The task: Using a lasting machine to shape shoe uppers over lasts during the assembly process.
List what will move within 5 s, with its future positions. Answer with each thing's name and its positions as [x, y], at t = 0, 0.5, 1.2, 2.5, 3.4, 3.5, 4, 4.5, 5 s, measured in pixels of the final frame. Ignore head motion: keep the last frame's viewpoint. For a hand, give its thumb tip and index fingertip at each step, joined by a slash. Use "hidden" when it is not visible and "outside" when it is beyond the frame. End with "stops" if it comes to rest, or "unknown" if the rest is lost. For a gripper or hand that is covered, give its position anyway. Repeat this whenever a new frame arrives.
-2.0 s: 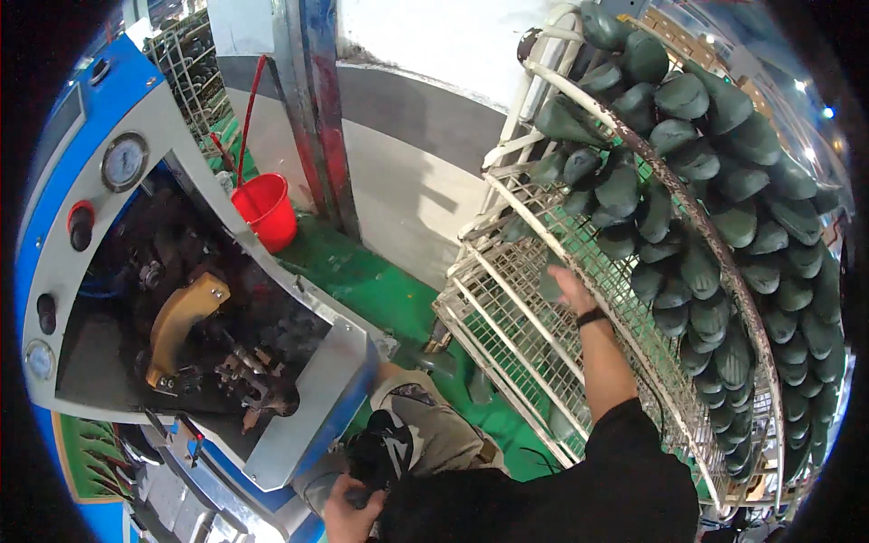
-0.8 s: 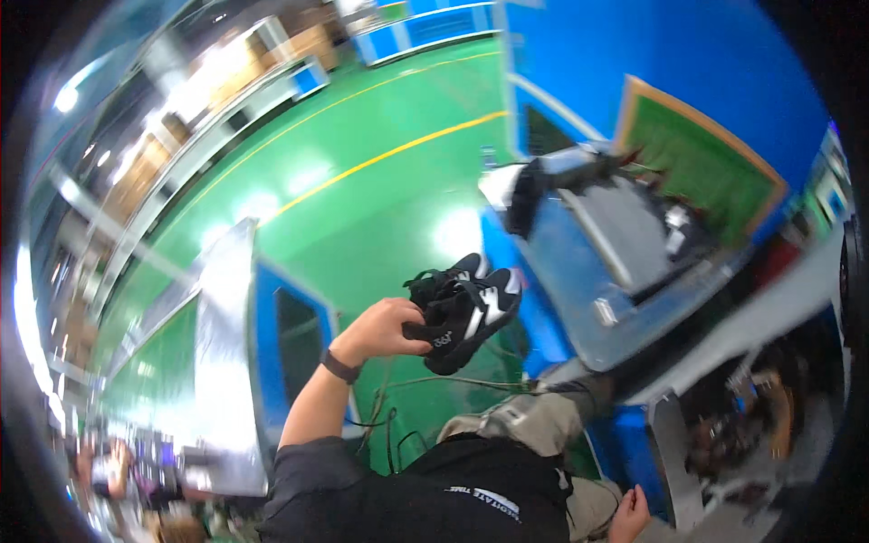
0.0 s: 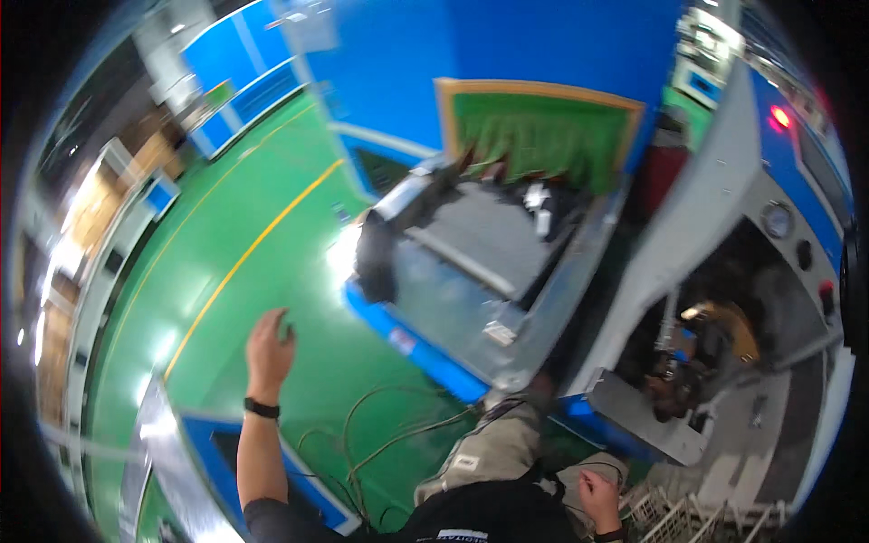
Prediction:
black and white sneaker: [540, 208] [547, 206] [614, 452] [736, 418] [743, 387] [734, 408] [602, 498] [545, 497] [582, 507]
green shoe last: hidden hidden hidden hidden hidden [728, 367] [700, 411] [688, 498] outside
left hand: [287, 328]/[282, 306] [556, 226]/[527, 209] [593, 448]/[589, 432] [611, 458]/[599, 459] [608, 479]/[601, 474] [618, 479]/[613, 476] [604, 464]/[596, 487] [555, 475]/[560, 475] [560, 501]/[571, 486]
right hand: [585, 480]/[587, 470] [591, 503]/[596, 493] [611, 483]/[667, 417] [735, 406]/[761, 357] [722, 400]/[765, 357] [704, 439]/[748, 404] [693, 480]/[705, 443] [662, 524]/[703, 503] outside

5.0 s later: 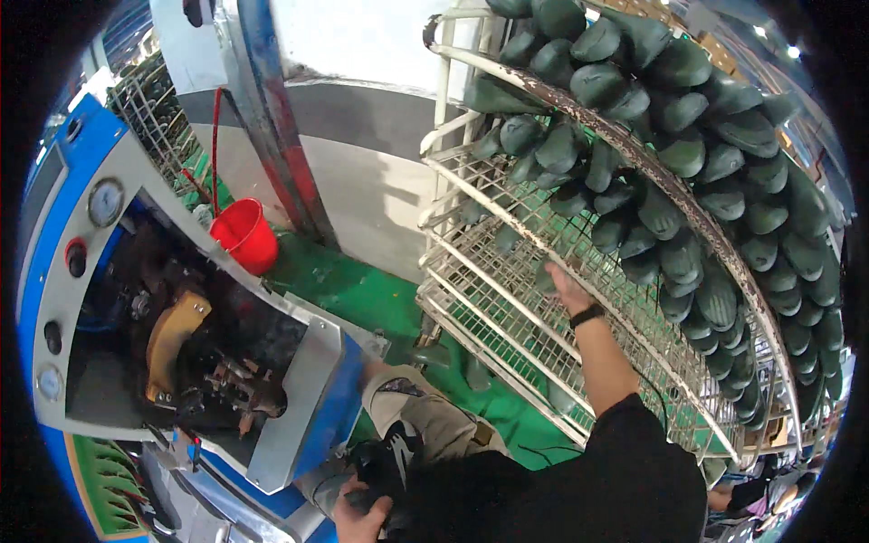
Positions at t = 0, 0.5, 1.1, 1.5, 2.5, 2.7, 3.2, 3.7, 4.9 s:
black and white sneaker: [387, 462] outside outside outside outside outside outside outside hidden
black and white sneaker: hidden hidden [151, 531] [158, 517] [289, 423] [228, 383] [216, 362] [230, 384] [311, 522]
green shoe last: hidden hidden hidden [126, 503] [242, 436] [185, 400] [175, 397] [164, 393] [573, 282]
left hand: [374, 505]/[358, 491] outside [161, 531]/outside [185, 535]/[187, 527] [345, 505]/[357, 518] [273, 477]/[288, 487] [253, 441]/[263, 440] [286, 460]/[301, 448] outside
right hand: [535, 264]/[539, 262] [529, 228]/[535, 219] [363, 397]/[356, 384] [311, 454]/[306, 444] [275, 414]/[243, 359] [204, 396]/[167, 334] [189, 368]/[152, 326] [252, 418]/[201, 394] [583, 276]/[583, 267]

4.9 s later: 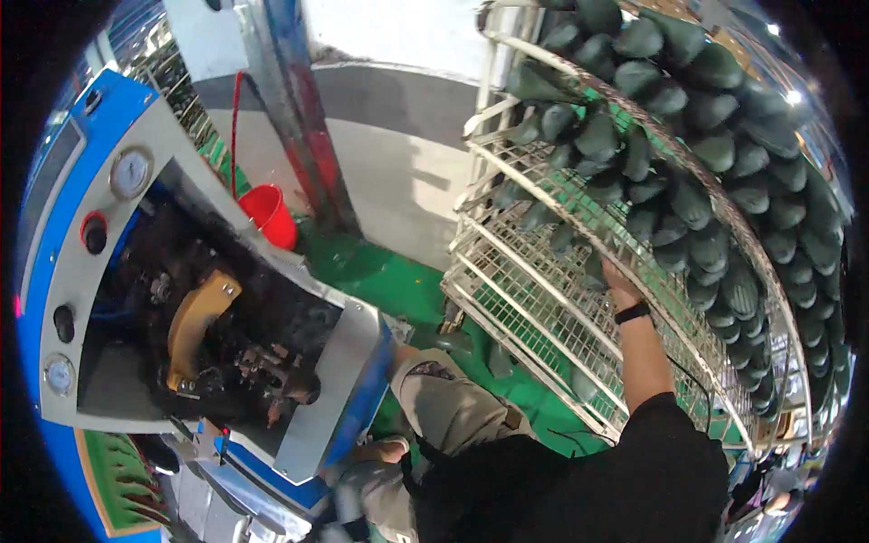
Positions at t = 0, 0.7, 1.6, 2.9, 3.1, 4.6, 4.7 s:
black and white sneaker: [345, 513] outside hidden hidden hidden hidden hidden
black and white sneaker: [159, 455] [159, 455] [159, 455] [369, 428] [393, 384] [343, 346] [367, 353]
green shoe last: hidden hidden hidden hidden [300, 430] [211, 398] [218, 396]
left hand: outside outside outside [357, 483]/[361, 485] [313, 507]/[334, 491] [317, 470]/[345, 427] [306, 478]/[341, 427]
right hand: [606, 264]/[605, 254] [469, 272]/[469, 258] [376, 453]/[369, 448] [372, 486]/[325, 429] [360, 406]/[315, 374] [363, 436]/[316, 433] [387, 447]/[350, 447]

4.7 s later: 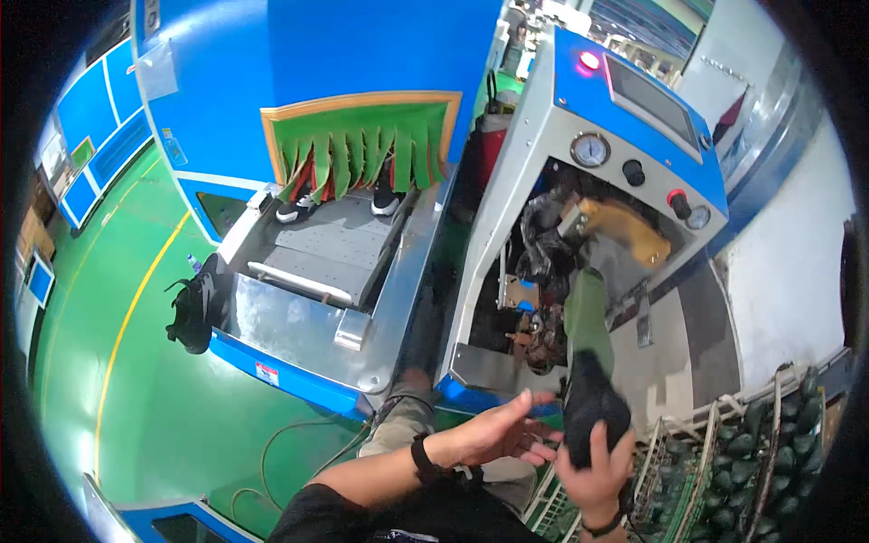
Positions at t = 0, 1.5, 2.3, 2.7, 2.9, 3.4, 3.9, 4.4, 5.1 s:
black and white sneaker: [595, 410] [235, 304] [235, 304] [235, 304] [235, 304] [235, 304] [235, 304] [235, 304] [235, 283]
black and white sneaker: [296, 206] [312, 208] [472, 356] [528, 455] [588, 415] [598, 336] [599, 317] [617, 391] [263, 288]
green shoe last: hidden hidden [437, 335] [490, 407] [565, 371] [576, 351] [586, 331] [596, 311] [605, 373]
left hand: [532, 392]/[558, 409] [293, 218]/[290, 198] [444, 373]/[427, 322] [488, 465]/[486, 454] [508, 477]/[500, 478] [519, 372]/[519, 383] [532, 374]/[535, 386] [557, 392]/[567, 406] [241, 331]/[233, 322]
right hand: [570, 448]/[592, 424] outside [462, 419]/[502, 345] [550, 446]/[521, 435] [604, 414]/[602, 376] [591, 325]/[604, 274] [595, 314]/[616, 259] [593, 431]/[628, 395] [600, 400]/[600, 368]

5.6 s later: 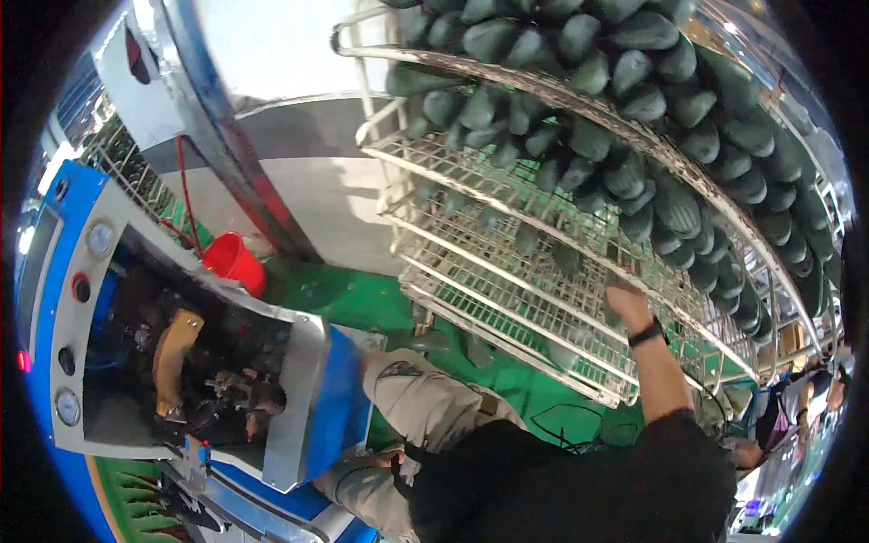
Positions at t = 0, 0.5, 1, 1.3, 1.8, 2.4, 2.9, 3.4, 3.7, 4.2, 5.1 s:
black and white sneaker: [179, 512] [179, 512] [179, 512] [179, 512] [193, 525] [296, 466] [283, 409] [213, 364] [211, 367] [230, 396] [389, 475]
green shoe last: hidden hidden hidden hidden [172, 527] [186, 481] [221, 400] [199, 400] [185, 399] [165, 398] [353, 326]
right hand: [596, 289]/[602, 276] [468, 251]/[474, 240] [336, 424]/[332, 418] [356, 420]/[355, 410] [348, 447]/[341, 435] [319, 488]/[255, 442] [263, 380]/[233, 360] [194, 392]/[161, 355] [195, 379]/[151, 346] [263, 420]/[208, 409] [398, 354]/[386, 298]

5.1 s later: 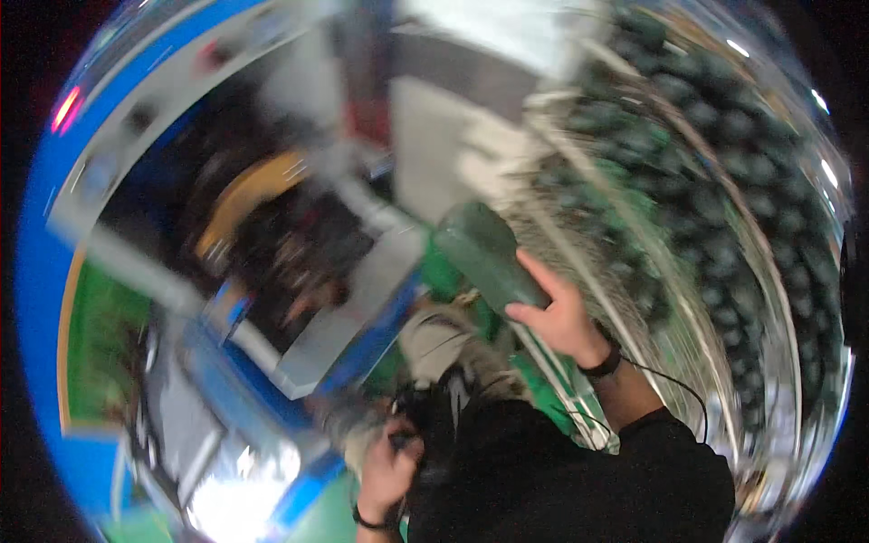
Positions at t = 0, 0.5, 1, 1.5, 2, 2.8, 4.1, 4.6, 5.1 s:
black and white sneaker: [434, 418] [440, 393] [193, 517] [207, 519] [219, 520] [219, 520] [219, 520] [219, 520] hidden
black and white sneaker: hidden hidden hidden [139, 441] [154, 423] [350, 244] [417, 257] [425, 394] [478, 399]
green shoe last: [492, 261] [663, 356] hidden hidden hidden hidden hidden hidden hidden
green shoe last: hidden hidden hidden hidden [157, 417] [301, 247] [296, 230] [314, 257] [667, 355]
left hand: [411, 437]/[407, 426] [419, 420]/[408, 407] [214, 523]/[199, 517] [151, 432]/[133, 432] [186, 421]/[174, 422] [377, 371]/[384, 378] [365, 343]/[402, 321] [421, 418]/[409, 403] [421, 419]/[418, 402]
right hand: [521, 306]/[535, 251] [678, 351]/[681, 352] [652, 297]/[657, 288] [479, 330]/[469, 322] [366, 380]/[347, 347] [357, 244]/[336, 156] [447, 303]/[424, 251] [327, 258]/[309, 247] [652, 371]/[673, 355]

